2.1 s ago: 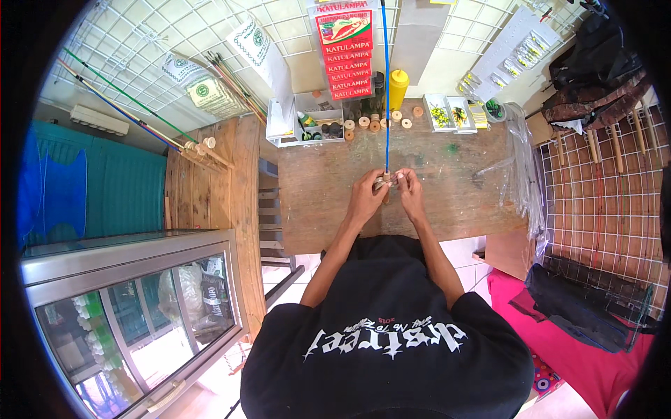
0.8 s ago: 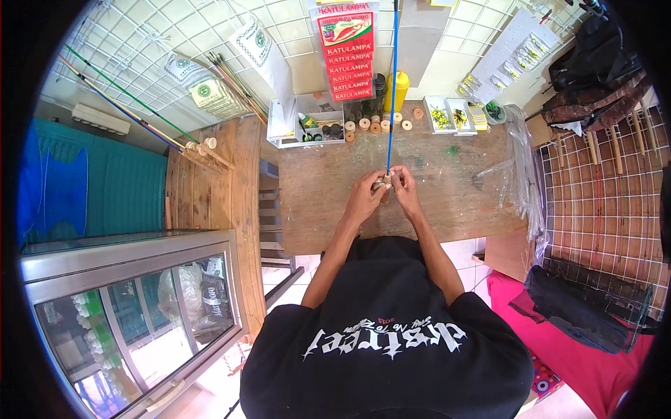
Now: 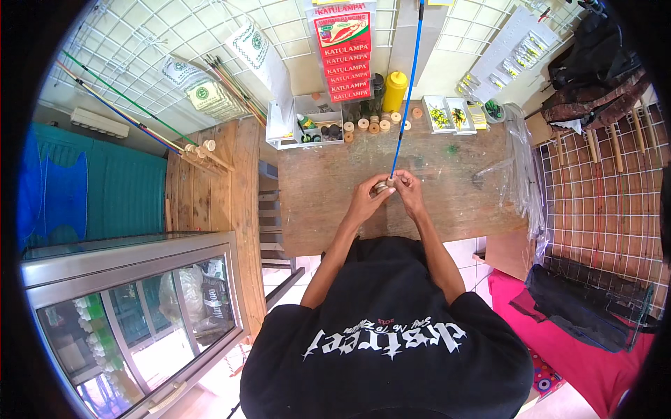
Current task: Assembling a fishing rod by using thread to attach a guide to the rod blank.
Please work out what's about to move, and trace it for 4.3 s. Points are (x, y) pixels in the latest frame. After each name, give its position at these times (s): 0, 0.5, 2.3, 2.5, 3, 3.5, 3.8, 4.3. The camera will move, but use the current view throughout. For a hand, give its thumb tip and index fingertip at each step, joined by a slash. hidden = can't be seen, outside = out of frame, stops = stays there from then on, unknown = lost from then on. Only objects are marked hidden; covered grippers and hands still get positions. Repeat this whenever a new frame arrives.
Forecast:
left hand: (393, 191)/(391, 178) (390, 190)/(385, 174) (384, 176)/(385, 167) (383, 175)/(384, 169) (385, 177)/(382, 173) (393, 186)/(389, 183) (395, 188)/(388, 182) (399, 187)/(384, 186)
right hand: (391, 177)/(389, 175) (395, 181)/(392, 171) (386, 196)/(393, 182) (384, 197)/(392, 182) (388, 197)/(396, 184) (391, 195)/(398, 183) (393, 195)/(398, 182) (397, 193)/(404, 181)

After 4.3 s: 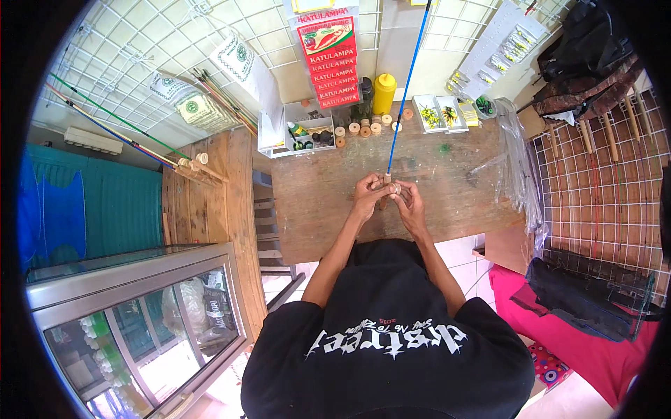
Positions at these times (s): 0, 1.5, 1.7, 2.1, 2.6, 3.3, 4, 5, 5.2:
blue fishing rod with wooden handle and spool: (402, 110) (396, 110) (389, 108) (387, 105) (424, 111) (417, 112) stops
left hand: (392, 189)/(378, 189) (385, 176)/(374, 183) (374, 169)/(374, 182) (360, 169)/(370, 186) (384, 185)/(385, 182) (391, 184)/(390, 181) (394, 192)/(391, 185) (396, 186)/(390, 188) (397, 186)/(388, 188)
right hand: (391, 196)/(397, 183) (384, 197)/(390, 183) (381, 195)/(388, 185) (377, 194)/(389, 184) (385, 191)/(398, 182) (389, 185)/(402, 180) (391, 187)/(401, 183) stops

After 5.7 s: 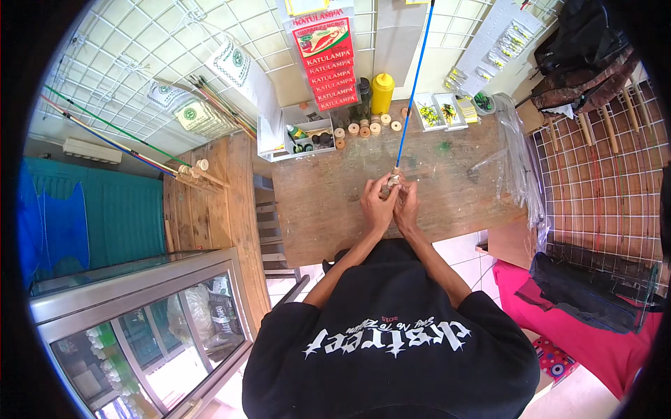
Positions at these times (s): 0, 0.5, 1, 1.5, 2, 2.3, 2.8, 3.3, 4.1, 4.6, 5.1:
blue fishing rod with wooden handle and spool: (410, 110) (407, 107) (408, 107) (402, 107) (394, 106) (386, 104) (387, 106) (397, 105) (369, 100) (371, 102) (367, 106)
left hand: (397, 186)/(388, 174) (387, 174)/(384, 175) (385, 172)/(385, 174) (386, 174)/(382, 175) (378, 170)/(376, 169) (373, 169)/(372, 171) (375, 169)/(373, 173) (373, 166)/(377, 176) (369, 164)/(376, 171) (367, 165)/(376, 172) (378, 183)/(375, 174)
right hand: (391, 189)/(399, 183) (386, 189)/(397, 175) (385, 190)/(396, 178) (388, 189)/(395, 173) (380, 184)/(386, 171) (376, 184)/(384, 174) (379, 189)/(385, 176) (374, 194)/(386, 179) (378, 194)/(380, 171) (377, 194)/(379, 177) (376, 195)/(379, 182)

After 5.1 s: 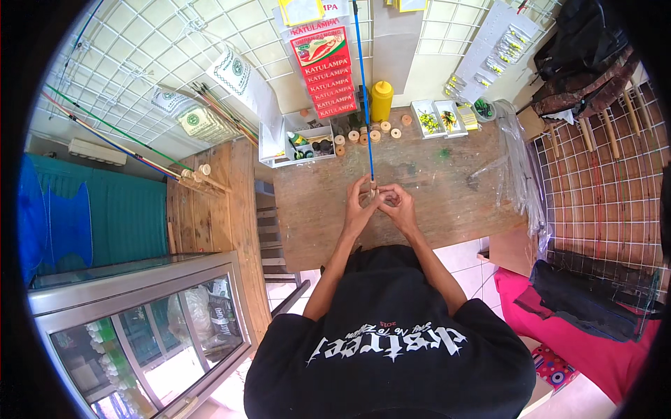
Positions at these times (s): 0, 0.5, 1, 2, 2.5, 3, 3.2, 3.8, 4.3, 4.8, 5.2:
blue fishing rod with wooden handle and spool: (367, 113) (367, 111) (369, 111) (374, 113) (374, 112) (377, 114) (386, 115) (379, 115) (381, 116) (373, 115) (363, 112)
left hand: (377, 190)/(373, 181) (381, 194)/(369, 182) (380, 194)/(367, 180) (376, 201)/(370, 187) (377, 203)/(372, 190) (378, 204)/(373, 190) (378, 205)/(371, 192) (371, 197)/(369, 190) (378, 201)/(374, 192) (382, 196)/(372, 185) (382, 192)/(376, 183)
right hand: (374, 202)/(378, 189) (374, 202)/(379, 182) (380, 203)/(376, 186) (384, 198)/(384, 193) (384, 200)/(384, 196) (384, 202)/(387, 198) (385, 205)/(389, 202) (385, 221)/(383, 219) (412, 203)/(412, 197) (386, 196)/(378, 184) (386, 198)/(376, 181)

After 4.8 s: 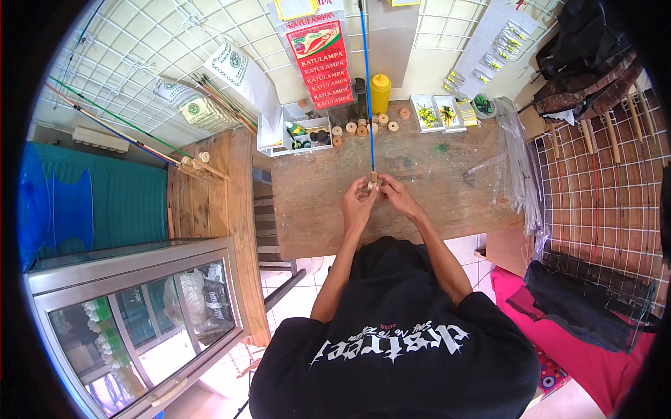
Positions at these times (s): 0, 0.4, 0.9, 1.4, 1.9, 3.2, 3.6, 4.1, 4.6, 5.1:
blue fishing rod with wooden handle and spool: (370, 108) (360, 104) (348, 101) (343, 99) (338, 108) (348, 107) (348, 111) (338, 116) (332, 116) (331, 115)
left hand: (376, 188)/(367, 176) (376, 183)/(371, 175) (371, 179)/(365, 173) (370, 180)/(364, 174) (374, 184)/(366, 178) (379, 182)/(374, 177) (383, 186)/(380, 181) (381, 185)/(376, 180) (380, 185)/(370, 180) (379, 187)/(367, 192)
right hand: (381, 188)/(373, 175) (381, 190)/(371, 173) (379, 185)/(368, 174) (391, 180)/(385, 171) (389, 182)/(389, 176) (383, 194)/(373, 188) (384, 189)/(375, 177) stops

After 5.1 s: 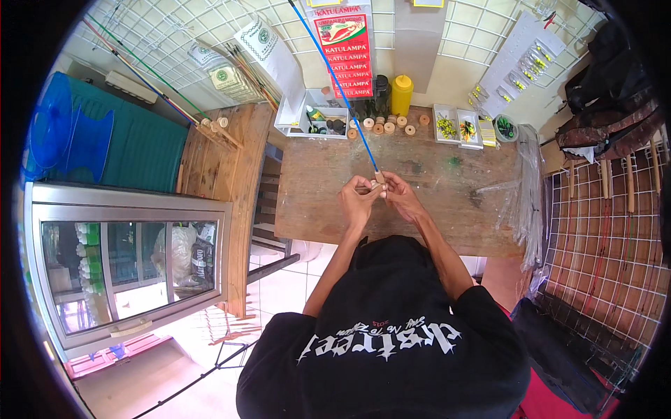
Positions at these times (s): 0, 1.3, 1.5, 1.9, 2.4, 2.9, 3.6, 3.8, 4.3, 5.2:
blue fishing rod with wooden handle and spool: (349, 107) (353, 108) (352, 108) (356, 109) (365, 108) (365, 108) (370, 107) (369, 108) (379, 110) (369, 113)
left hand: (381, 185)/(369, 188) (382, 191)/(379, 181) (383, 189)/(378, 177) (390, 187)/(379, 177) (387, 183)/(382, 180) (388, 184)/(383, 179) (385, 185)/(378, 179) (382, 187)/(377, 180) (387, 190)/(377, 183) (375, 194)/(367, 188)
right hand: (380, 195)/(377, 174) (378, 197)/(382, 172) (379, 196)/(384, 172) (378, 196)/(389, 172) (378, 193)/(386, 172) (381, 193)/(390, 171) (378, 193)/(381, 172) (379, 191)/(380, 174) (380, 191)/(380, 178) (373, 197)/(371, 182)

